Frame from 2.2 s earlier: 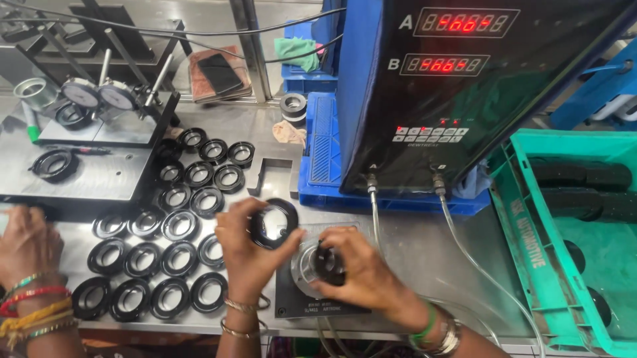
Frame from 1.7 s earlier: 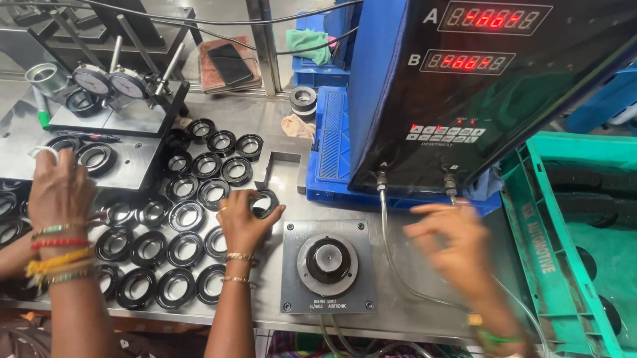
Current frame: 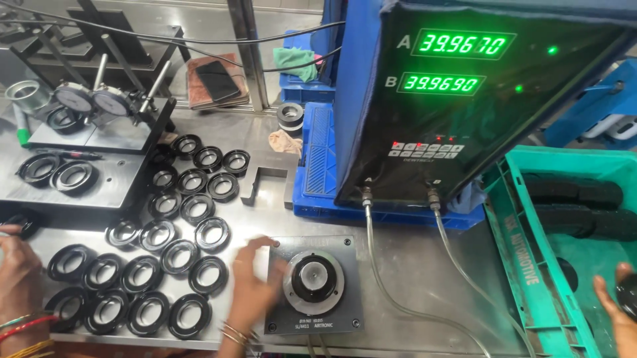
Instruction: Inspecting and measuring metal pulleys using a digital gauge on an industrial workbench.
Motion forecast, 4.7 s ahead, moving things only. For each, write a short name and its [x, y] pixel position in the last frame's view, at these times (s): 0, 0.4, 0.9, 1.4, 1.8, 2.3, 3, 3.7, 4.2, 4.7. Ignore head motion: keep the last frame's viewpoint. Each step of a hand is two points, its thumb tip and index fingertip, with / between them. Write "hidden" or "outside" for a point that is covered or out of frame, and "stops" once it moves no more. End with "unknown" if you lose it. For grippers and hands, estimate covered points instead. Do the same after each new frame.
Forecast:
black metal pulley: [314, 277] [323, 277] [245, 218] [270, 220] [273, 207] [241, 247] [236, 238] stops
black metal pulley: [628, 295] [473, 250] [305, 276] [313, 279] [313, 279] [313, 279] [319, 277] [257, 226] [269, 204] [263, 237]
black metal pulley: hidden hidden hidden hidden hidden [626, 289] [408, 270] [316, 279] stops
left hand: [286, 262]/[273, 244] [343, 295]/[320, 255] [268, 217]/[243, 218] [285, 231]/[271, 218] [282, 222]/[269, 214] [259, 256]/[232, 257] [342, 297]/[320, 256] [278, 232]/[253, 220] [281, 218]/[271, 207] [271, 258]/[259, 236]
right hand: outside [497, 250]/[487, 232] [292, 306]/[298, 265] [578, 284]/[586, 288] [569, 318]/[576, 321] outside/[634, 295] [398, 283]/[416, 281] [379, 294]/[386, 251] [573, 307]/[572, 317] [599, 287]/[586, 306]

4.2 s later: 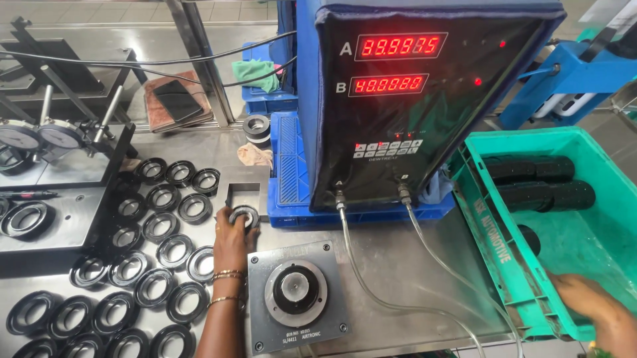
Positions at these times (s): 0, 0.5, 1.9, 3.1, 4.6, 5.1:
black metal pulley: [244, 218] [242, 252] hidden hidden [170, 288] [162, 291]
black metal pulley: [296, 288] [296, 288] [257, 257] [243, 236] [253, 254] [205, 264]
black metal pulley: hidden [560, 270] [322, 274] [301, 289] stops
left hand: [256, 231]/[245, 221] [251, 272]/[236, 252] [291, 271]/[256, 241] [256, 249]/[237, 242] [170, 287]/[157, 268] [230, 270]/[210, 270]
right hand: [542, 274]/[543, 284] [559, 252]/[552, 271] [307, 294]/[324, 274] [546, 264]/[563, 249] [543, 256]/[547, 255] unknown

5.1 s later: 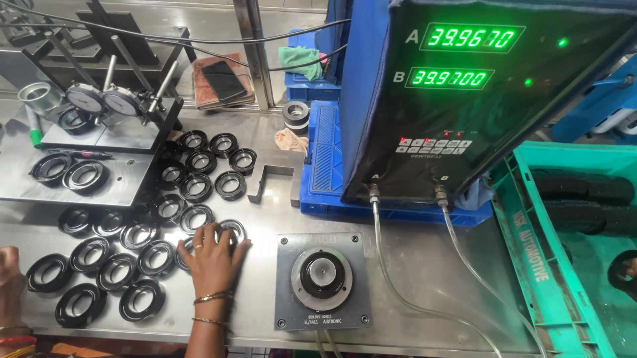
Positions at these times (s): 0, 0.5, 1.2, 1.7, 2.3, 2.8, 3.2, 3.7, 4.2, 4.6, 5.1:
black metal pulley: [230, 235] [225, 215] stops
black metal pulley: [322, 272] [326, 279] [265, 220] [266, 220] [274, 209] [227, 260] [221, 261] stops
black metal pulley: hidden outside [329, 273] [316, 273] [319, 275] [319, 275] [323, 273] [323, 281] [271, 224] [268, 216] [274, 189]
black metal pulley: hidden hidden hidden hidden hidden hidden hidden [602, 211] [333, 278] [318, 272] [320, 274]
left hand: [252, 244]/[234, 241] [334, 289]/[311, 243] [292, 225]/[262, 216] [286, 228]/[269, 220] [284, 222]/[271, 212] [248, 267]/[224, 267] [341, 296]/[317, 249] [340, 320]/[326, 253] [302, 236]/[271, 208] [289, 224]/[265, 213] [275, 209]/[274, 194]

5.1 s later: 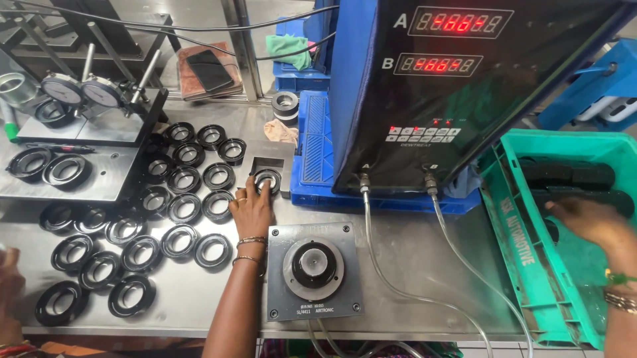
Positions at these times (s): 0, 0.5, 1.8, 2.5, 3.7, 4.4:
black metal pulley: [213, 251] [194, 271] [136, 309] stops
black metal pulley: [266, 182] [234, 250] [174, 279] stops
black metal pulley: [314, 264] [314, 264] [239, 214] [262, 183] [189, 244] [189, 244]
black metal pulley: hidden hidden [305, 269] [313, 263] [319, 267] [256, 222]
black metal pulley: hidden hidden hidden hidden [440, 232] [313, 267]
left hand: [268, 202]/[267, 186] [255, 257]/[226, 256] [259, 217]/[232, 213] [268, 201]/[261, 191] [339, 286]/[317, 250] [274, 230]/[253, 227]
right hand: [550, 206]/[559, 204] [539, 232]/[554, 243] [285, 300]/[287, 260] [548, 192]/[555, 193] [449, 228]/[439, 221] [362, 261]/[366, 229]

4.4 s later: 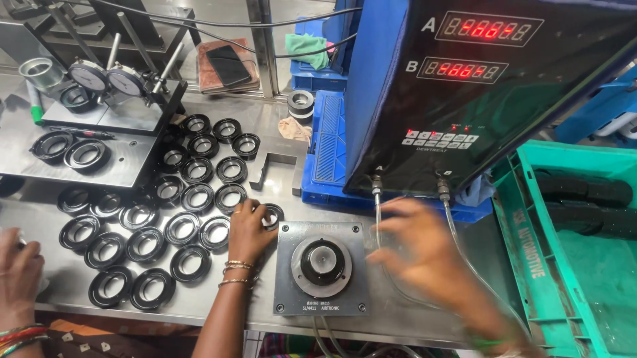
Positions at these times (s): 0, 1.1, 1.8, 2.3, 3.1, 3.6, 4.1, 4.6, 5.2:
black metal pulley: [268, 216] [247, 243] [195, 303] stops
black metal pulley: [322, 261] [322, 261] [329, 263] [260, 222] [276, 187] [261, 226] [215, 267] stops
black metal pulley: hidden hidden [496, 231] [314, 271] [319, 267] [319, 267] [324, 270] [321, 255] [271, 219]
black metal pulley: hidden hidden hidden hidden hidden [573, 227] [535, 232] [380, 251] [317, 268]
left hand: [285, 225]/[265, 220] [263, 255]/[243, 249] [348, 282]/[330, 244] [286, 228]/[259, 225] [287, 203]/[281, 192] [275, 239]/[254, 228] [315, 272]/[297, 242] [347, 274]/[315, 248] [289, 229]/[265, 226]
right hand: [376, 258]/[382, 227] [555, 233]/[563, 239] [505, 232]/[502, 218] [304, 304]/[307, 263] [550, 225]/[560, 237] [569, 212]/[568, 236] [541, 233]/[529, 215] [363, 268]/[379, 254] [407, 252]/[419, 232]

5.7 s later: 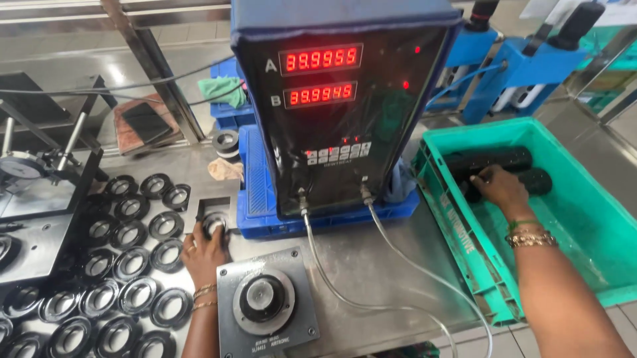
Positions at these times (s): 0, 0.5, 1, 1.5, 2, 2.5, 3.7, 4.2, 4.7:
black metal pulley: [214, 227] [196, 283] [119, 310] stops
black metal pulley: [262, 296] [262, 296] [264, 307] [238, 288] [190, 276] [211, 244] [186, 316] [164, 305] [145, 320]
black metal pulley: hidden hidden [495, 165] [312, 279] [269, 298] stops
left hand: [225, 242]/[219, 229] [217, 290]/[190, 293] [269, 323]/[240, 284] [264, 296]/[226, 275] [213, 274]/[184, 277] [231, 255]/[217, 248] [212, 314]/[175, 307] [194, 301]/[170, 300] [281, 335]/[262, 284]
right hand: [467, 185]/[479, 179] [469, 195]/[478, 195] [489, 159]/[488, 171] [295, 299]/[304, 282] [290, 290]/[290, 258] [466, 188]/[478, 173] [483, 200]/[499, 205] unknown

